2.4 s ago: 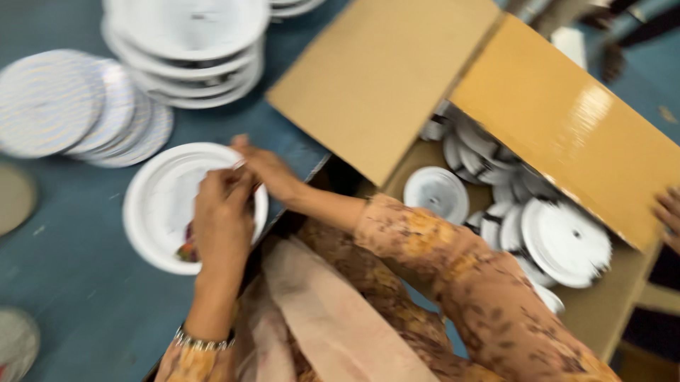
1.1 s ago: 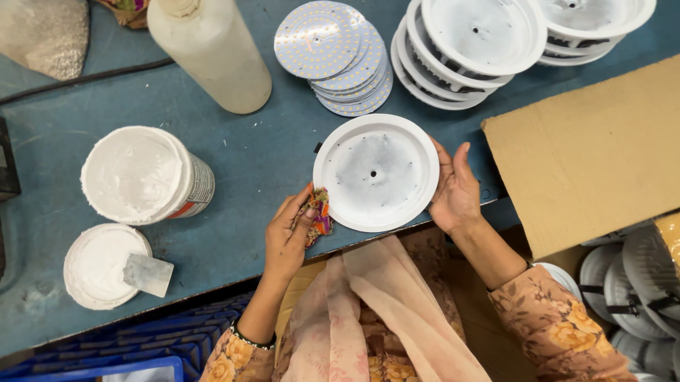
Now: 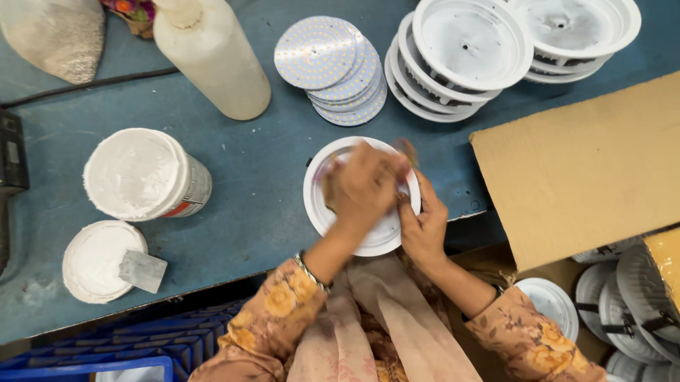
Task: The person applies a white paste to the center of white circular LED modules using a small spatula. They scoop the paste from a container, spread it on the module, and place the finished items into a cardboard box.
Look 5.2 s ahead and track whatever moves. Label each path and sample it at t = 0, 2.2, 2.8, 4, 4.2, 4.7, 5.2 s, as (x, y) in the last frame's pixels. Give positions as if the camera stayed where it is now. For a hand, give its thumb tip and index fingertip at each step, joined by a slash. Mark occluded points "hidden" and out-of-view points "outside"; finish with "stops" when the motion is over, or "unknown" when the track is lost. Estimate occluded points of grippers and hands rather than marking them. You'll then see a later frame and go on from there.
colourful patterned rag: (338, 183) (214, 70) (169, 56) (416, 190) (388, 163) (324, 179) (381, 171)
left hand: (404, 171)/(407, 166) (225, 79)/(165, 29) outside (390, 191)/(424, 168) (380, 185)/(402, 154) (319, 194)/(328, 159) (404, 174)/(397, 171)
right hand: (404, 195)/(409, 170) (396, 189)/(396, 164) (403, 189)/(403, 165) (397, 213)/(400, 179) (399, 213)/(402, 180) (397, 213)/(404, 178) (400, 205)/(407, 181)

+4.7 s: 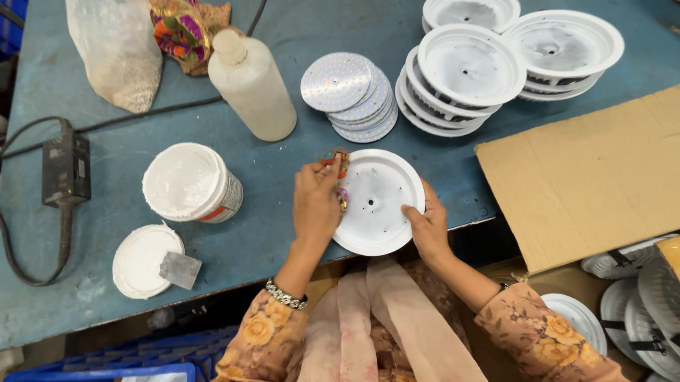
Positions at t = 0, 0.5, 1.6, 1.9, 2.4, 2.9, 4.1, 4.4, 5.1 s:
colourful patterned rag: (337, 175) (386, 166) (385, 171) (409, 182) (331, 175) (304, 235) hidden hidden hidden
left hand: (333, 189)/(340, 157) (406, 167)/(400, 165) (400, 165)/(391, 166) (409, 166)/(400, 166) (339, 144)/(331, 145) (323, 217)/(313, 200) unknown
right hand: (404, 208)/(409, 177) (406, 202)/(412, 180) (404, 202)/(411, 180) (403, 201)/(412, 181) (406, 198)/(413, 178) (401, 195)/(406, 177) (344, 257)/(338, 252) (389, 244)/(387, 233) (421, 247)/(427, 238)

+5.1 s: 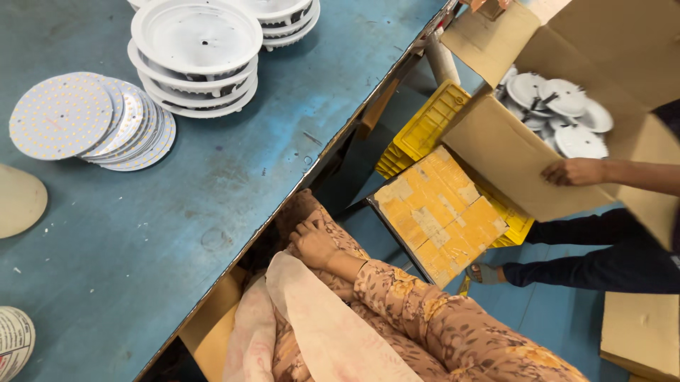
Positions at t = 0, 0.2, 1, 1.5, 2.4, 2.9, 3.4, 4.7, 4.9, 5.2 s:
colourful patterned rag: hidden (170, 381) (145, 246) (152, 229) (56, 261) (60, 280) stops
white round lamp housing: (198, 35) (198, 35) (198, 35) (198, 35) (198, 35) (198, 35) (197, 72) (209, 95) (200, 228) (150, 291)
stack of white lamp housings: (195, 85) (195, 85) (195, 85) (195, 85) (195, 85) (195, 85) (203, 131) (225, 154) stops
left hand: (200, 328)/(192, 323) (201, 338)/(194, 330) (96, 291)/(36, 274) (146, 358)/(144, 343) (175, 285)/(142, 267) (167, 317)/(150, 309) (167, 319)/(151, 311) (179, 326)/(146, 323) (189, 344)/(123, 356) outside
right hand: (292, 250)/(295, 239) (293, 252)/(296, 243) (300, 264)/(303, 253) (300, 265)/(300, 259) (312, 214)/(307, 228) (285, 105)/(287, 96) (279, 112)/(274, 105) (265, 55)/(254, 46) (222, 156)/(213, 146) (157, 238)/(138, 228)

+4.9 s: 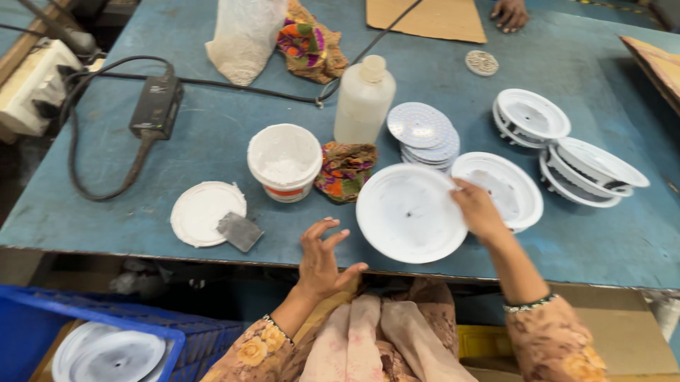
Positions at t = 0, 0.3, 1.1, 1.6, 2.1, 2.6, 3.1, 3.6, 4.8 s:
white round lamp housing: (411, 212) (380, 215) (385, 211) stops
small metal spatula: (240, 231) (240, 231) (279, 150) (321, 124) (353, 150) (355, 150) (360, 167) (355, 199) (350, 182)
white paste tub with red label: (285, 162) (285, 162) (285, 162) (285, 161) (307, 165) (315, 179) (310, 179) (311, 183) (309, 177)
left hand: (365, 262)/(345, 230) (331, 284)/(315, 261) (284, 281)/(279, 272) (312, 194)/(246, 168) (326, 197)/(271, 174) (330, 205)/(283, 176) (331, 203)/(286, 174) (331, 202)/(288, 177) (328, 203)/(281, 173)
right hand: (457, 190)/(454, 180) (401, 195)/(400, 181) (300, 154)/(291, 144) (329, 118)/(335, 110) (368, 149)/(377, 141) (367, 148)/(373, 142) (369, 162)/(372, 158) (358, 192)/(356, 194) (351, 175)/(347, 176)

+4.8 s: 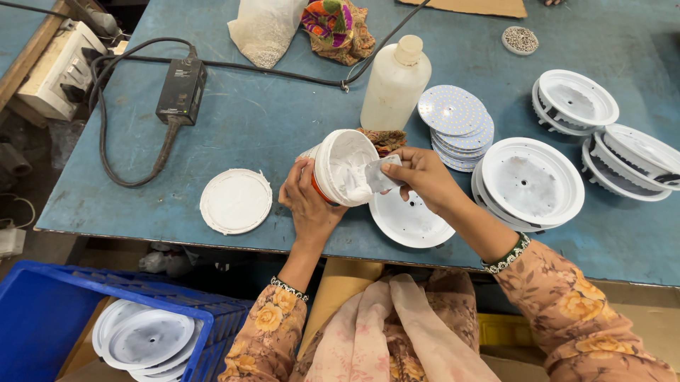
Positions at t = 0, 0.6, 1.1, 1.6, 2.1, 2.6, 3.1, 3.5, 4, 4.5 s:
white round lamp housing: (415, 203) (415, 203) (415, 203) (415, 203) (414, 202) (409, 203) (409, 205) (408, 205) (420, 223) (423, 223)
small metal spatula: (382, 173) (391, 168) (390, 145) (417, 178) (401, 192) (458, 193) (441, 202) (434, 209) (426, 193) (421, 201)
white paste tub with red label: (341, 168) (339, 164) (319, 161) (313, 164) stops
left hand: (357, 194)/(311, 163) (358, 193)/(304, 162) (343, 188)/(283, 163) (373, 228)/(360, 206) (376, 192)/(368, 192) (373, 190)/(368, 187) (372, 194)/(367, 190) (373, 194)/(369, 187) (385, 211)/(381, 194) (389, 211)/(387, 194)
right hand: (385, 166)/(379, 167) (398, 162)/(394, 162) (407, 146)/(401, 142) (432, 184)/(427, 173) (416, 214)/(401, 205) (474, 195)/(466, 193) (451, 211)/(450, 202) (448, 219)/(432, 207) (440, 202)/(433, 194) (438, 210)/(425, 200)

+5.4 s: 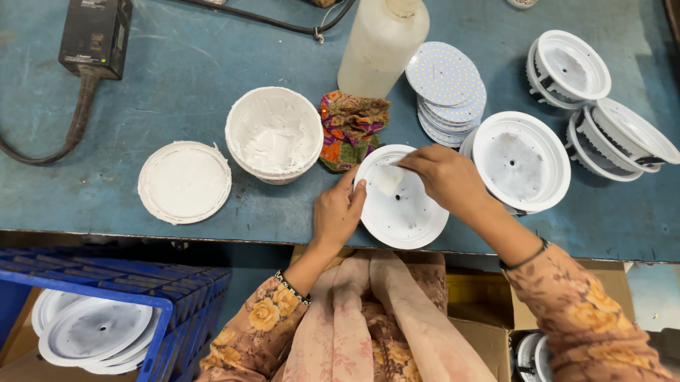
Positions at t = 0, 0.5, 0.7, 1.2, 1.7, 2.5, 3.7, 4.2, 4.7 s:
small metal spatula: (393, 166) (391, 168) (396, 177) (409, 179) (421, 197) (386, 194) (385, 177) (404, 221) (389, 231)
left hand: (363, 182)/(361, 162) (362, 183)/(361, 164) (361, 183)/(359, 164) (360, 183)/(359, 164) (361, 183)/(358, 164) (357, 183)/(351, 168) (362, 169)/(360, 157) (352, 173)/(352, 160) (350, 174)/(351, 162)
right hand: (421, 173)/(401, 163) (417, 172)/(399, 163) (424, 184)/(403, 177) (436, 186)/(418, 178) (441, 203)/(426, 194) (399, 193)/(390, 187) (399, 175)/(384, 172) (422, 223)/(404, 216) (415, 244)/(397, 227)

